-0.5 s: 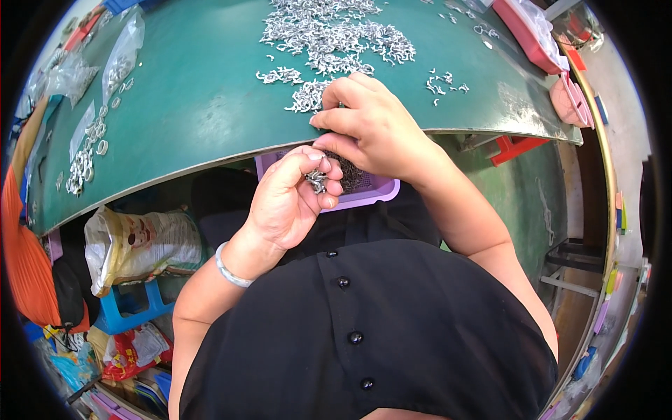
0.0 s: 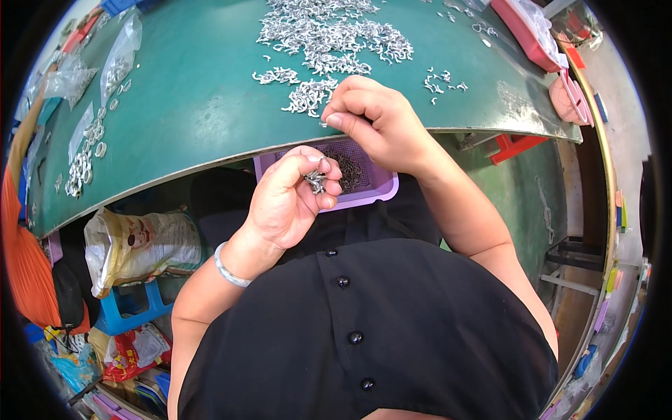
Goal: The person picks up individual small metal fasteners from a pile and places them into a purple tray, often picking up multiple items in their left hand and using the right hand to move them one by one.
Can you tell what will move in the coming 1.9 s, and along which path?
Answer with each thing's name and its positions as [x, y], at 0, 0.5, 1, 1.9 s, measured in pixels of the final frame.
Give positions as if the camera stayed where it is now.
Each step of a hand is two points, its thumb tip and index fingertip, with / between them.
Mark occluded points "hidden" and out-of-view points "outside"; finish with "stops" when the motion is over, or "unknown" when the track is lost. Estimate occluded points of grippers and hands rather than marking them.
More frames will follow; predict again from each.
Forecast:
small curved silver fastener: [323, 124] [339, 118] hidden hidden
left hand: [311, 152]/[318, 166] [312, 155]/[320, 158] [301, 139]/[336, 146] [305, 144]/[331, 152]
right hand: [332, 121]/[332, 117] [341, 104]/[347, 115] [331, 126]/[330, 119] [340, 125]/[343, 123]

